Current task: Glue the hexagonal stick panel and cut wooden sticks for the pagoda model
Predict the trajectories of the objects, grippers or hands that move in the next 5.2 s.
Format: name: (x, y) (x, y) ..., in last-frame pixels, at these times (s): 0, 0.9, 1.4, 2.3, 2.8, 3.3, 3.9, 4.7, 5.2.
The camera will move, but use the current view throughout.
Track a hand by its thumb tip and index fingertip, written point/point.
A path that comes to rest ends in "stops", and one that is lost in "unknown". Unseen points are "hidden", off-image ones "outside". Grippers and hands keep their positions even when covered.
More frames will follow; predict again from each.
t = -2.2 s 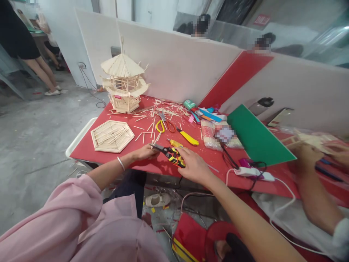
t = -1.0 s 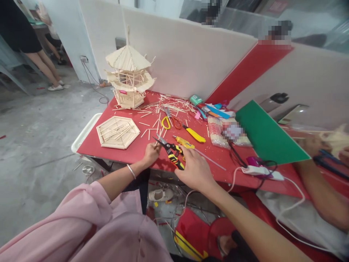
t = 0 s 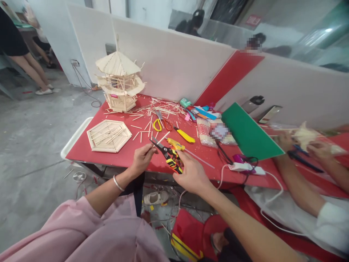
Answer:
black and yellow snips: (170, 156) (171, 161) (166, 158) (162, 150) (167, 155) (161, 164) (154, 154) stops
short wooden stick: (148, 148) (143, 151) (140, 148) (130, 124) (126, 117) (131, 125) (139, 140) (148, 169) (99, 201)
pair of wooden chopsticks: hidden hidden hidden hidden hidden hidden (170, 136) (180, 161) (187, 154)
red and clear chopstick wrapper: hidden hidden hidden hidden hidden hidden (163, 140) (167, 175) hidden
left hand: (157, 148)/(156, 155) (157, 152)/(152, 159) (154, 148)/(150, 153) (117, 134)/(120, 136) (129, 116)/(128, 120) unknown
right hand: (176, 172)/(173, 154) (178, 178)/(173, 153) (174, 177)/(169, 154) (168, 161)/(167, 152) (172, 166)/(168, 153) (168, 173)/(168, 158) (175, 141)/(171, 129) (195, 150)/(186, 144) (211, 150)/(201, 146)

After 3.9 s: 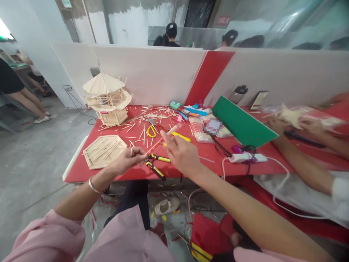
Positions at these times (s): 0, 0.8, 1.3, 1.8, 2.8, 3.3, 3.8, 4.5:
short wooden stick: (131, 151) (143, 179) (102, 221) hidden hidden hidden hidden (135, 162)
pair of wooden chopsticks: (161, 141) (173, 165) (182, 155) (163, 166) (156, 166) (156, 165) (158, 165) (153, 161)
red and clear chopstick wrapper: (154, 147) (162, 181) hidden hidden hidden hidden hidden hidden
left hand: (148, 156)/(144, 159) (163, 185)/(161, 185) (111, 230)/(108, 228) (91, 152)/(92, 152) (98, 147)/(99, 146) (109, 151)/(105, 152) (105, 150)/(104, 151) (139, 159)/(143, 158)
right hand: (167, 146)/(161, 134) (185, 152)/(176, 147) (202, 148)/(194, 146) (182, 161)/(177, 161) (175, 162)/(172, 163) (175, 162)/(173, 163) (178, 163)/(174, 163) (170, 157)/(167, 156)

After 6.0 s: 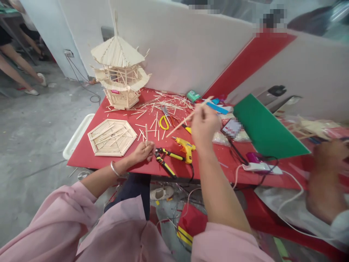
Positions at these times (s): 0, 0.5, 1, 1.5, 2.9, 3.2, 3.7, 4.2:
black and yellow snips: (163, 157) (163, 157) (162, 162) (168, 163) (166, 154) (182, 156) (204, 179) (209, 186)
short wooden stick: (146, 143) (147, 139) (146, 144) (146, 142) (149, 145) (154, 149) (164, 158) (156, 158)
thin wooden stick: (146, 132) (149, 135) (148, 137) (148, 134) (154, 138) (168, 136) (187, 153) (175, 154)
left hand: (155, 141)/(153, 154) (155, 140)/(146, 153) (154, 141)/(145, 153) (154, 140)/(146, 151) (158, 144)/(147, 152) (164, 147)/(159, 148) (179, 165)/(174, 169) (169, 164)/(169, 164)
right hand: (195, 107)/(188, 112) (160, 138)/(163, 131) (169, 176)/(171, 151) (181, 184)/(176, 155) (174, 164)/(172, 145) (182, 169)/(180, 146) (199, 191)/(190, 161) (201, 196)/(187, 168)

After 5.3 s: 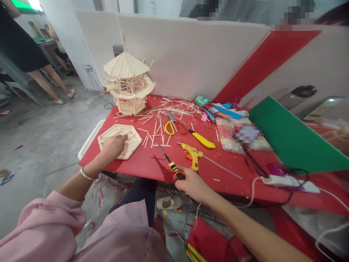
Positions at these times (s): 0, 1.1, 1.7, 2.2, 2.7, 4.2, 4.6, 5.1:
black and yellow snips: (174, 167) (192, 173) (188, 172) (169, 160) (168, 160) (185, 175) (183, 174) (178, 174)
short wooden stick: hidden (154, 120) (154, 136) (153, 149) hidden (157, 157) (154, 157) (141, 147)
thin wooden stick: hidden hidden hidden (157, 141) hidden (173, 158) (172, 158) (150, 148)
right hand: (178, 185)/(174, 179) (203, 193)/(199, 168) (198, 192)/(195, 164) (177, 178)/(179, 153) (176, 174)/(178, 153) (193, 194)/(182, 163) (192, 197)/(181, 166) (188, 199)/(175, 184)

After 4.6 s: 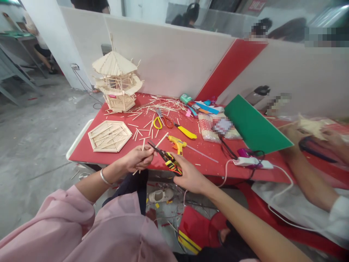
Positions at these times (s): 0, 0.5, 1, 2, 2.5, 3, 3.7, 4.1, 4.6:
black and yellow snips: (169, 160) (166, 159) (159, 140) (182, 167) (177, 160) (169, 150) (166, 146) (170, 146) (173, 155)
short wooden stick: (143, 145) (131, 138) (138, 134) (151, 127) (152, 134) (150, 138) (153, 137) (153, 139) (153, 141)
thin wooden stick: (159, 144) (140, 138) hidden hidden hidden hidden hidden hidden hidden
thin wooden stick: hidden hidden hidden hidden (156, 133) (156, 134) (158, 131) (161, 131) (168, 138)
left hand: (154, 149)/(154, 155) (137, 138)/(137, 144) (116, 122)/(118, 125) (155, 138)/(155, 137) (160, 134)/(153, 145) (155, 135)/(149, 145) (158, 137)/(152, 146) (162, 137)/(156, 145) (164, 145)/(162, 151)
right hand: (176, 177)/(168, 154) (172, 177)/(162, 167) (162, 148)/(161, 142) (191, 185)/(187, 162) (185, 175)/(182, 153) (175, 164)/(175, 142) (170, 159)/(172, 140) (176, 159)/(174, 141) (180, 172)/(175, 147)

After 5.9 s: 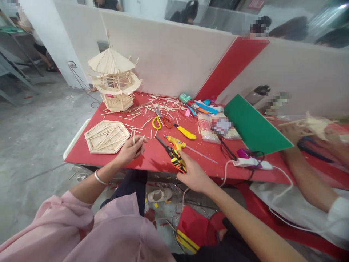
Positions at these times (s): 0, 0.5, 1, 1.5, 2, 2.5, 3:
black and yellow snips: (174, 156) (172, 164) (157, 150) (155, 152) stops
short wooden stick: (134, 139) (145, 126) (155, 115) (138, 120) (132, 124) (128, 121) (131, 116)
bunch of wrapped chopsticks: hidden hidden hidden (164, 96) (164, 96) (159, 97) (183, 72)
left hand: (144, 137)/(145, 143) (110, 125)/(110, 126) (158, 117)/(153, 122) (147, 116)/(150, 124) (137, 117)/(143, 124) (136, 118)/(142, 127) (135, 113)/(142, 121)
right hand: (179, 173)/(173, 151) (179, 182)/(171, 158) (162, 161)/(165, 147) (171, 140)/(170, 140) (167, 101)/(165, 97) (164, 100)/(163, 99) (173, 79)/(163, 89)

